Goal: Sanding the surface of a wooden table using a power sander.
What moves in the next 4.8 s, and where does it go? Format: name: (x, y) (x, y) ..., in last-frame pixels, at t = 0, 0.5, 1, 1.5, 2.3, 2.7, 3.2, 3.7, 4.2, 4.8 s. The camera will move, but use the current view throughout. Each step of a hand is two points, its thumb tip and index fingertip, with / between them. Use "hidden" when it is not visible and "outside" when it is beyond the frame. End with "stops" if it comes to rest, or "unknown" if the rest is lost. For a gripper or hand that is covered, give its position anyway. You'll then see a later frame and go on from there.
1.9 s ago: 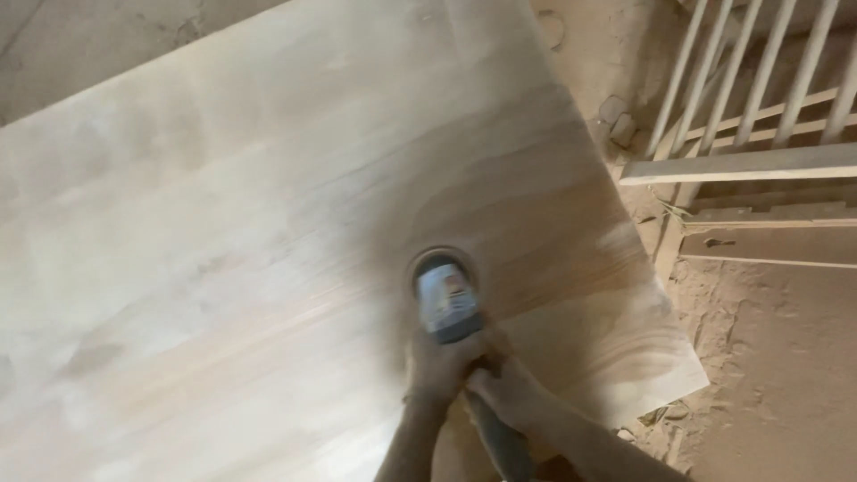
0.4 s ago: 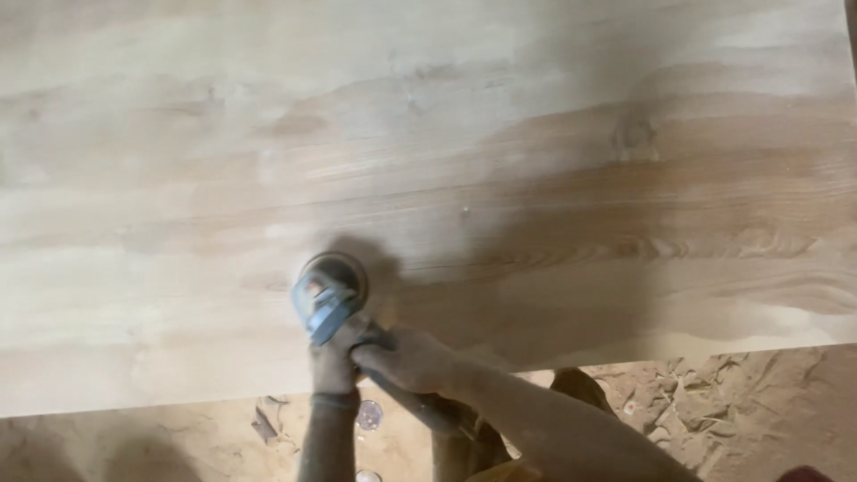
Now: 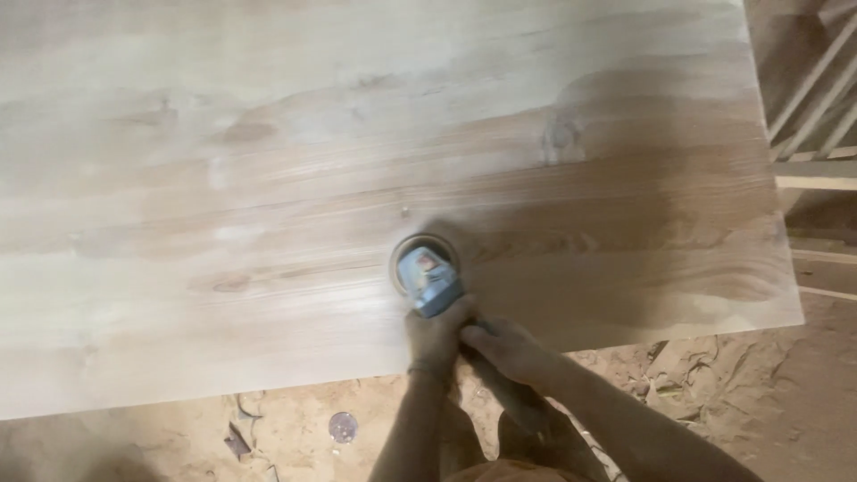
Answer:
blue corded power sander: (453, 315) (724, 303) (462, 303) (456, 264) (584, 246) (653, 223) (384, 210) (253, 179) (430, 147) (657, 133)
left hand: (465, 301)/(460, 299) (771, 305)/(716, 299) (485, 288)/(473, 284) (468, 244)/(460, 240) (614, 226)/(599, 229) (688, 222)/(634, 230) (439, 245)/(419, 226) (313, 210)/(308, 206) (455, 188)/(471, 170) (694, 177)/(675, 168)
right hand: (465, 335)/(461, 346) (732, 317)/(682, 339) (479, 309)/(473, 324) (467, 276)/(462, 291) (595, 271)/(581, 290) (657, 237)/(621, 268) (355, 215)/(402, 176) (254, 188)/(251, 114) (407, 164)/(427, 77) (630, 138)/(705, 51)

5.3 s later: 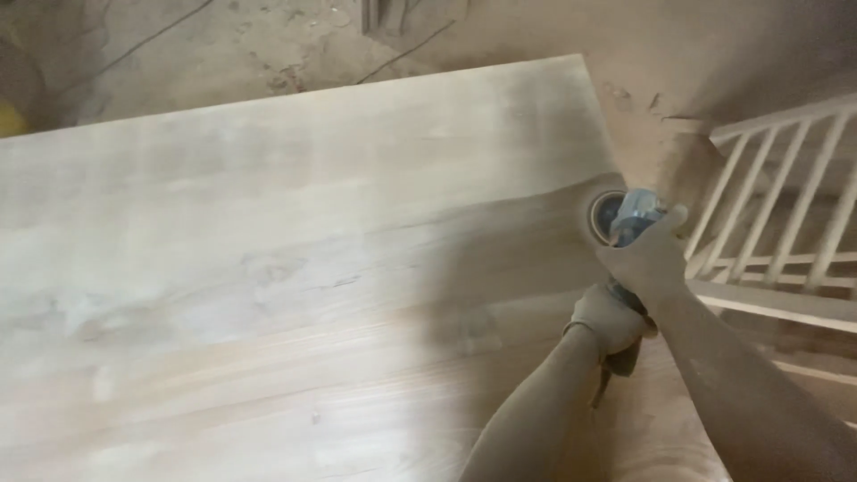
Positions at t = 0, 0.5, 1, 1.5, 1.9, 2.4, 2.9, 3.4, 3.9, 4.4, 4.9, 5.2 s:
blue corded power sander: (629, 257) (304, 279) (213, 277) (453, 247) (561, 234) (659, 211) (321, 245) (521, 217) (687, 213) (665, 265) (364, 276) (338, 298)
left hand: (647, 322)/(622, 308) (345, 314)/(350, 303) (276, 303)/(281, 299) (508, 284)/(486, 268) (610, 275)/(582, 263) (680, 283)/(655, 269) (379, 274)/(389, 269) (568, 246)/(553, 240) (723, 271)/(680, 259) (705, 346)/(679, 332) (465, 321)/(460, 302) (468, 317)/(463, 300)
right hand: (593, 247)/(670, 202) (281, 287)/(314, 209) (186, 292)/(197, 208) (434, 265)/(461, 182) (537, 240)/(582, 168) (626, 205)/(709, 161) (306, 247)/(327, 181) (504, 230)/(534, 149) (659, 208)/(725, 156) (635, 262)/(717, 211) (337, 278)/(377, 205) (324, 317)/(329, 239)

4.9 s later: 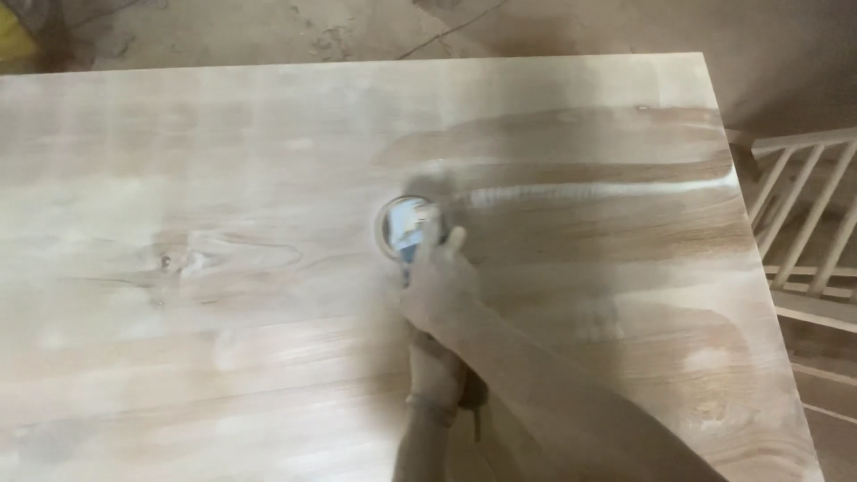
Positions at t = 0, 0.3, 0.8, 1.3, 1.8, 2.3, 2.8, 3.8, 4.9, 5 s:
blue corded power sander: (424, 270) (395, 291) (631, 285) (705, 280) (472, 254) (25, 278) (208, 269) (360, 243) (115, 239) (153, 237)
left hand: (521, 323)/(513, 304) (524, 320)/(515, 302) (636, 320)/(648, 308) (740, 348)/(712, 325) (512, 310)/(494, 288) (103, 316)/(129, 311) (248, 300)/(264, 294) (372, 324)/(378, 311) (163, 278)/(175, 276) (200, 275)/(220, 273)
right hand: (402, 271)/(452, 200) (385, 309)/(395, 229) (610, 296)/(659, 221) (673, 272)/(764, 236) (452, 252)/(523, 180) (9, 304)/(23, 205) (185, 284)/(203, 191) (331, 229)/(404, 186) (89, 254)/(104, 163) (127, 250)/(143, 156)

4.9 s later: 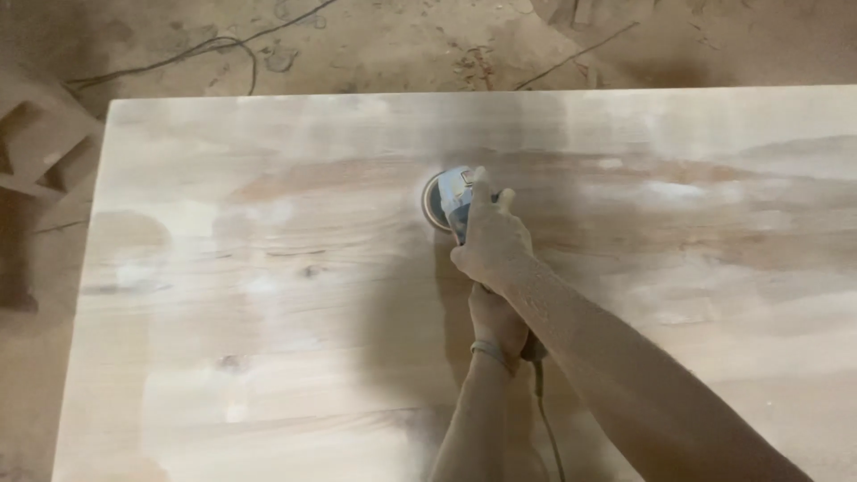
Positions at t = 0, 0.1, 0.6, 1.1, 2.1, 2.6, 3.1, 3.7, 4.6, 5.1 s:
blue corded power sander: (477, 241) (519, 239) (681, 250) (704, 258) (189, 291) (436, 269) (475, 273) (489, 295) (511, 305) (381, 314)
left hand: (536, 277)/(516, 276) (577, 274)/(562, 272) (726, 285)/(708, 279) (751, 332)/(707, 326) (252, 317)/(264, 311) (489, 317)/(473, 297) (510, 333)/(499, 315) (535, 345)/(519, 323) (561, 350)/(543, 327) (450, 356)/(450, 351)
right hand: (463, 255)/(486, 169) (505, 251)/(533, 163) (659, 255)/(713, 182) (662, 252)/(775, 206) (183, 309)/(189, 211) (417, 283)/(451, 200) (454, 266)/(516, 203) (464, 306)/(510, 221) (492, 312)/(539, 231) (378, 339)/(395, 246)

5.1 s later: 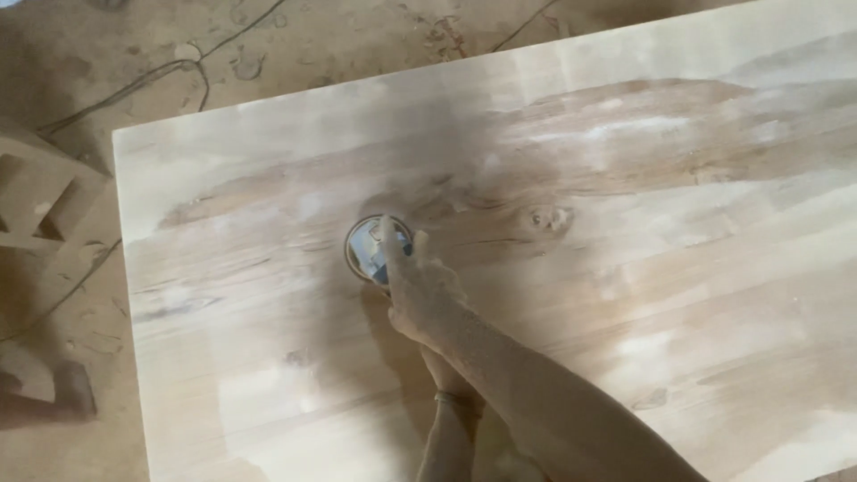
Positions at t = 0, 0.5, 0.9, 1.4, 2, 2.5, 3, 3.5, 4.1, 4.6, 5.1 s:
blue corded power sander: (399, 284) (600, 246) (540, 248) (475, 229) (627, 211) (559, 244) (253, 279) (229, 290) (445, 247) (353, 240) (291, 250)
left hand: (472, 313)/(471, 308) (604, 279)/(618, 263) (581, 305)/(574, 295) (528, 261)/(527, 270) (665, 245)/(654, 239) (608, 303)/(587, 296) (306, 312)/(314, 301) (295, 315)/(302, 310) (494, 283)/(481, 264) (408, 285)/(396, 275) (333, 286)/(330, 287)
right hand: (401, 307)/(400, 214) (581, 256)/(625, 170) (515, 252)/(585, 172) (463, 249)/(472, 153) (601, 215)/(665, 130) (519, 240)/(611, 168) (236, 290)/(253, 197) (205, 313)/(197, 211) (415, 254)/(440, 167) (332, 232)/(374, 152) (253, 249)/(278, 158)

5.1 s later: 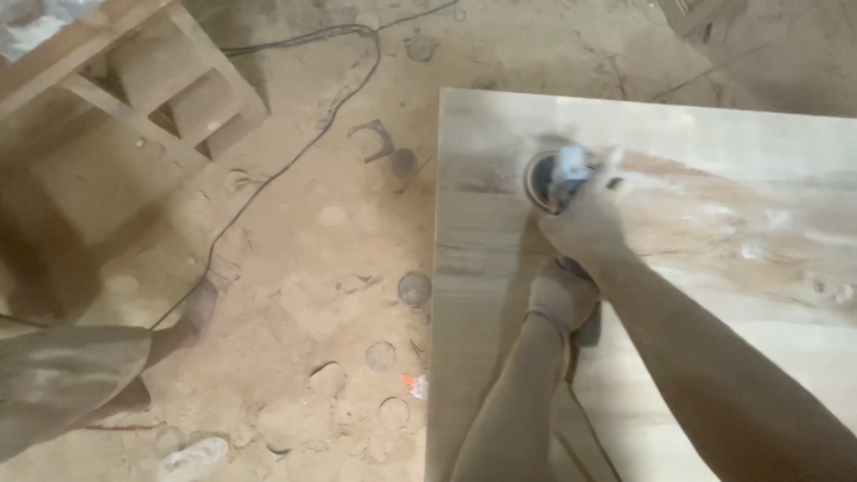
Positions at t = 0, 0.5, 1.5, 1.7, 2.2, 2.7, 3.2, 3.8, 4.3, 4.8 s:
blue corded power sander: (570, 225) (473, 238) (507, 348) (499, 258) (520, 145) (473, 353) (507, 325) (753, 353) (589, 340) (667, 335)
left hand: (600, 270)/(577, 270) (536, 274)/(526, 269) (516, 331)/(499, 308) (505, 243)/(498, 242) (519, 109)/(509, 114) (474, 344)/(468, 325) (512, 317)/(505, 302) (780, 341)/(753, 319) (617, 330)/(612, 315) (689, 319)/(673, 311)
right hand: (541, 213)/(611, 141) (457, 237)/(490, 151) (527, 361)/(500, 305) (506, 282)/(472, 229) (510, 145)/(510, 134) (470, 360)/(463, 305) (504, 348)/(500, 304) (727, 364)/(733, 317) (603, 337)/(603, 303) (647, 339)/(656, 303)

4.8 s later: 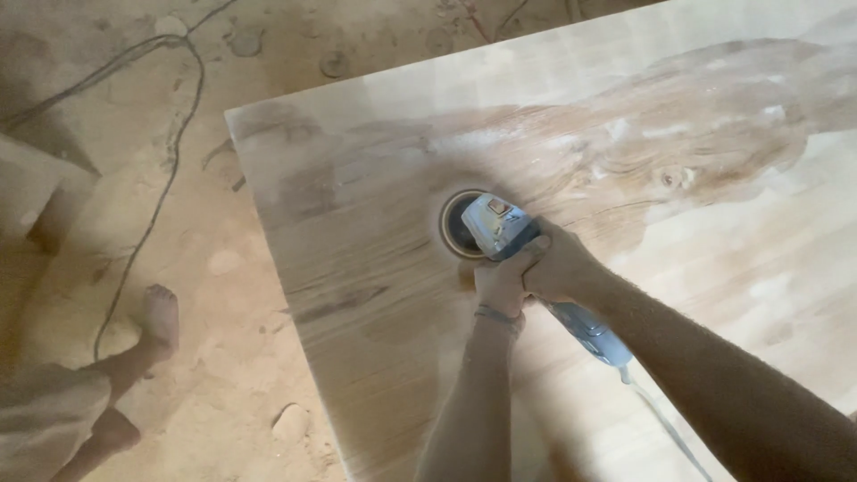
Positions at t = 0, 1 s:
blue corded power sander: (533, 262) (540, 281)
left hand: (541, 242)/(531, 238) (548, 261)/(541, 251)
right hand: (518, 275)/(517, 237) (531, 290)/(530, 248)

